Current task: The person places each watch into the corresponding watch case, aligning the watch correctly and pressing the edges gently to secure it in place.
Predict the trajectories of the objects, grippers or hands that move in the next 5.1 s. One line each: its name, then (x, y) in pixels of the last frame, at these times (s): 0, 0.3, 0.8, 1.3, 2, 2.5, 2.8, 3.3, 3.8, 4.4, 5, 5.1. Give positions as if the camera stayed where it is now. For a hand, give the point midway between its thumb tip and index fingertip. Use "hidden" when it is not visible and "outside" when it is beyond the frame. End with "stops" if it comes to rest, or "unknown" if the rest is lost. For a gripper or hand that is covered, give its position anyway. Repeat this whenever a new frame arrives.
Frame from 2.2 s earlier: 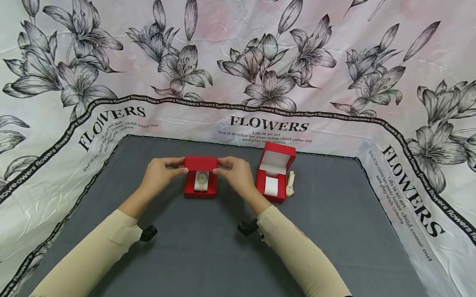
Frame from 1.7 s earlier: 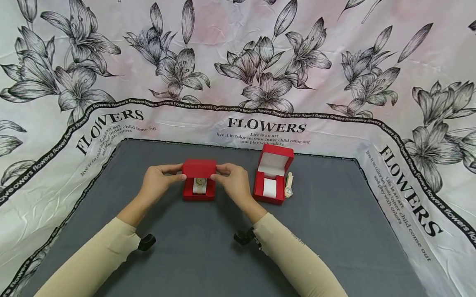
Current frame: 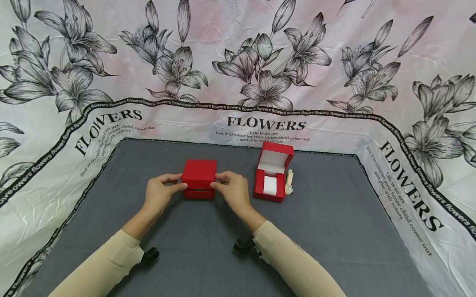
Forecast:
left hand: (190, 179) (190, 181) (190, 185) (190, 187) (188, 186) (202, 184) (220, 185) (252, 184) (272, 181) (282, 179) (275, 181) (275, 181)
right hand: (217, 179) (216, 181) (216, 185) (216, 187) (219, 190) (239, 192) (257, 187) (282, 178) (297, 174) (303, 173) stops

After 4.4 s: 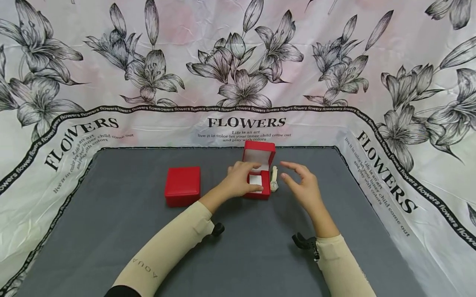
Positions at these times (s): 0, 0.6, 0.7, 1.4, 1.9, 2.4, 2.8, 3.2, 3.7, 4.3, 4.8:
right hand: (284, 169) (286, 171) (286, 171) (280, 180) stops

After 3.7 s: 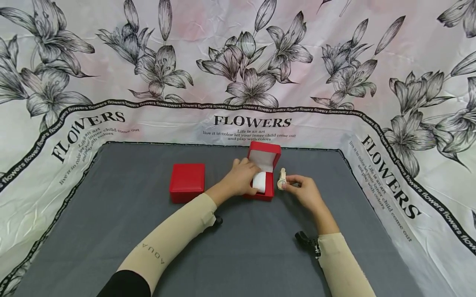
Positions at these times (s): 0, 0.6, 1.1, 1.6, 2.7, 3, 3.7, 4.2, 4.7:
white watch cushion: (259, 181) (260, 181) (260, 178) (253, 178) (219, 193) (214, 198) (220, 198) (223, 200) (226, 202)
cream-strapped gold wristwatch: (282, 181) (281, 179) (278, 180) (276, 180) (260, 186) (256, 187) (251, 188) (243, 191) (239, 196)
left hand: (264, 180) (264, 179) (263, 177) (257, 176) (223, 192) (217, 197) (223, 198) (225, 199) (229, 201)
right hand: (287, 181) (286, 180) (284, 181) (282, 181) (265, 187) (262, 189) (257, 188) (249, 193) (245, 196)

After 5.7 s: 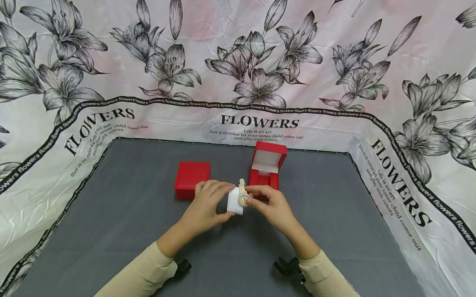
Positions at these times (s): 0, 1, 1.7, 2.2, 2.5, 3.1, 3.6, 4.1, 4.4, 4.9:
white watch cushion: (235, 201) (235, 198) (233, 191) (233, 188) (232, 189) (232, 188) (232, 188) (232, 187) (232, 190) (235, 198)
cream-strapped gold wristwatch: (243, 196) (241, 192) (237, 185) (238, 183) (238, 182) (238, 183) (238, 183) (237, 183) (238, 189) (241, 198)
left hand: (238, 201) (237, 198) (234, 192) (232, 190) (232, 190) (232, 190) (231, 190) (231, 189) (231, 190) (234, 198)

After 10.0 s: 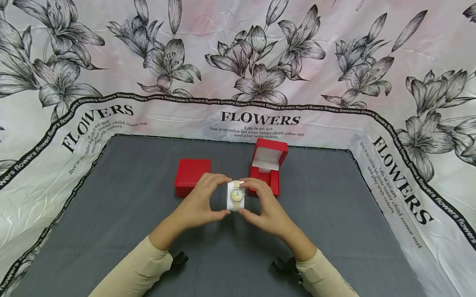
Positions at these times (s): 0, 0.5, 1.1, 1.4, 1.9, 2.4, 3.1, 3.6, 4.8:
white watch cushion: (236, 196) (237, 197) (237, 196) (237, 196) (236, 195) (236, 195) (240, 193) (250, 186) (266, 172)
cream-strapped gold wristwatch: (237, 195) (239, 197) (239, 198) (238, 198) (236, 196) (236, 195) (240, 194) (250, 187) (267, 170)
left hand: (235, 197) (236, 197) (236, 197) (236, 196) (234, 195) (235, 195) (238, 193) (248, 186) (265, 171)
right hand: (244, 198) (243, 198) (242, 199) (242, 198) (245, 195) (246, 195) (250, 193) (260, 187) (276, 172)

